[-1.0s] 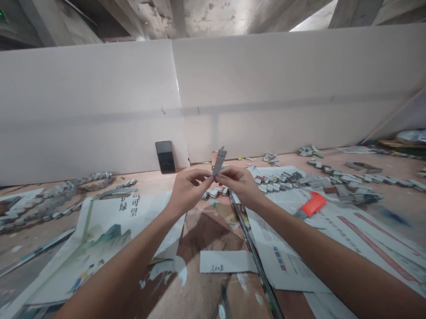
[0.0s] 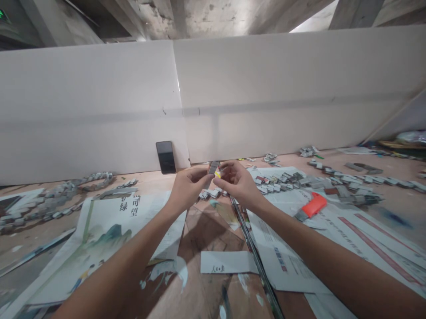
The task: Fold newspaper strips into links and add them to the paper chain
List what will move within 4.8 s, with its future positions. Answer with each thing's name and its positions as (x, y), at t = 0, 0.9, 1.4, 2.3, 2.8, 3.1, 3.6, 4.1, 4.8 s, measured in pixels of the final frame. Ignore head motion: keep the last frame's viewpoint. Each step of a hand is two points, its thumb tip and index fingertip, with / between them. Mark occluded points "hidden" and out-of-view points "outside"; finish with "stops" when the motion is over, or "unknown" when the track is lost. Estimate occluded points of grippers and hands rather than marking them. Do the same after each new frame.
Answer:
folded newspaper strip link: (214, 168) (220, 173) (224, 166) (220, 166) (219, 173) (219, 175) (223, 169) (217, 172) (217, 169)
left hand: (214, 176)/(217, 172) (213, 181)/(215, 181) (215, 177)/(216, 180) (217, 180)/(216, 181) (215, 182)/(216, 184) (215, 183)/(214, 183) (219, 177)/(222, 172) (216, 175)/(216, 169) (211, 172)/(210, 169)
right hand: (214, 181)/(218, 170) (231, 165)/(230, 165) (217, 178)/(215, 177) (217, 180)/(220, 182) (222, 169)/(223, 164) (225, 167)/(226, 168) (222, 171)/(223, 170) (225, 166)/(221, 169) (227, 169)/(226, 166)

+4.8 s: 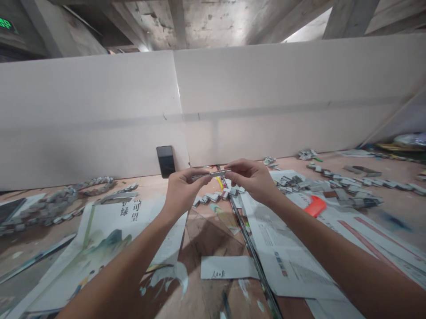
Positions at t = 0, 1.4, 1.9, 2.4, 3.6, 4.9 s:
folded newspaper strip link: (216, 174) (215, 173) (213, 184) (213, 190) (219, 179) (202, 157)
left hand: (211, 176)/(210, 173) (206, 172)/(205, 176) (207, 181)/(206, 186) (207, 186)/(199, 194) (213, 181)/(215, 177) (207, 170)/(200, 170)
right hand: (226, 174)/(225, 170) (229, 171)/(229, 175) (221, 188)/(222, 196) (221, 191)/(223, 198) (232, 185)/(220, 175) (219, 193)/(206, 192)

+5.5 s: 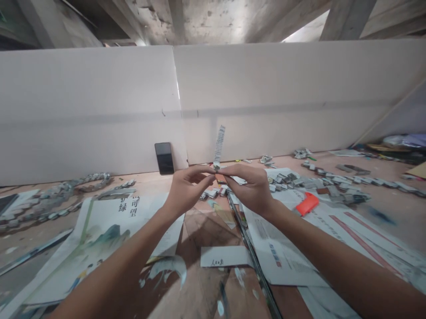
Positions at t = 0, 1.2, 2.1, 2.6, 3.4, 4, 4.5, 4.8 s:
folded newspaper strip link: (218, 155) (218, 173) (219, 165) (201, 153) (219, 159) (219, 160) (213, 164) (216, 178)
left hand: (216, 176)/(216, 173) (216, 177)/(212, 172) (216, 174)/(221, 175) (208, 167)/(208, 172) (212, 172)/(213, 175) (212, 175)/(214, 177) (215, 176)/(215, 183) (213, 185)/(209, 193)
right hand: (226, 175)/(218, 175) (217, 172)/(217, 171) (218, 172)/(217, 177) (213, 184)/(212, 178) (209, 184)/(210, 189) (207, 186)/(215, 195) (209, 187)/(216, 199) (214, 188)/(213, 169)

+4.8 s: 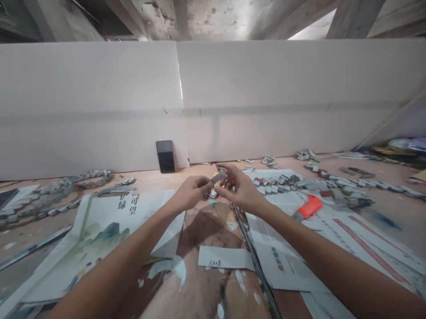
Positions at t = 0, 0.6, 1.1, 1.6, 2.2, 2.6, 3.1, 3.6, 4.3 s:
folded newspaper strip link: (218, 178) (210, 177) (212, 189) (210, 177) (211, 170) (212, 170) (216, 175) (220, 170) (222, 171)
left hand: (215, 185)/(211, 193) (210, 170)/(208, 174) (215, 178)/(212, 183) (210, 172)/(207, 177) (211, 169)/(209, 172) (212, 169)/(210, 173) (214, 174)/(215, 172) (215, 176)/(216, 169) (213, 176)/(219, 169)
right hand: (216, 188)/(216, 168) (220, 197)/(202, 194) (218, 202)/(204, 201) (218, 193)/(204, 193) (211, 185)/(212, 190) (212, 184)/(212, 188) (214, 180)/(218, 185) (228, 162)/(222, 173) (229, 162)/(226, 173)

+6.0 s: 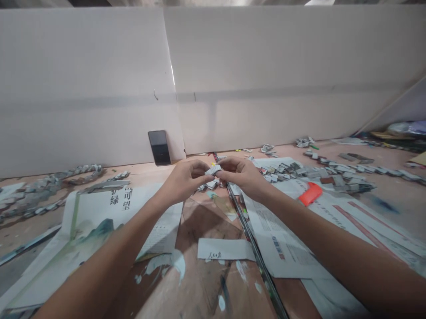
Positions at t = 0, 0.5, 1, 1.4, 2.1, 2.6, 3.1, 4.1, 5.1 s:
folded newspaper strip link: (214, 170) (210, 171) (178, 184) (172, 207) (184, 220) (171, 223) (172, 213) (209, 239) (210, 271)
clear plastic set square: (210, 220) (210, 220) (213, 228) (209, 121) outside (310, 311) (228, 213) (220, 264) (220, 264)
left hand: (216, 179)/(213, 175) (207, 172)/(207, 179) (179, 186)/(180, 185) (172, 205)/(176, 208) (185, 224)/(190, 230) (175, 227)/(175, 238) (170, 218)/(176, 217) (208, 248)/(214, 234) (212, 264)/(212, 289)
right hand: (218, 173)/(215, 168) (213, 184)/(209, 173) (205, 221)/(212, 218) (225, 147)/(226, 136) (286, 278)/(259, 226) (272, 291)/(252, 236) (237, 233)/(234, 206) (214, 248)/(210, 234) (212, 263)/(218, 271)

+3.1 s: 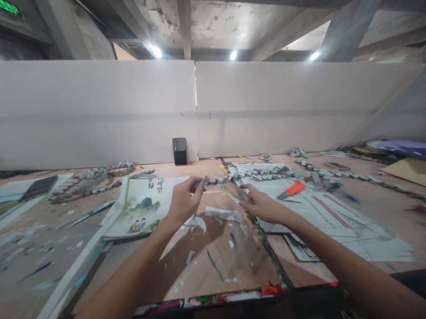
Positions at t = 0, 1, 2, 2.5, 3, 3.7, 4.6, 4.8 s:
folded newspaper strip link: (204, 183) (225, 197) (226, 212) (221, 213) (218, 201) (222, 160) (218, 158) (217, 157)
clear plastic set square: (233, 202) (226, 246) stops
zigzag newspaper chain: (230, 176) (230, 176) (230, 176) (230, 176) (230, 176) (218, 173) (223, 178) (223, 179)
left hand: (203, 184)/(205, 185) (225, 203)/(228, 196) (228, 206)/(227, 223) (222, 202)/(212, 226) (219, 195)/(215, 204) (207, 178)/(208, 176) (206, 159)/(210, 161) (208, 158)/(214, 160)
right hand: (241, 200)/(239, 187) (229, 200)/(226, 195) (228, 205)/(231, 216) (222, 204)/(229, 217) (221, 197)/(222, 210) (219, 165)/(220, 164) (219, 160)/(215, 156) (220, 158)/(215, 157)

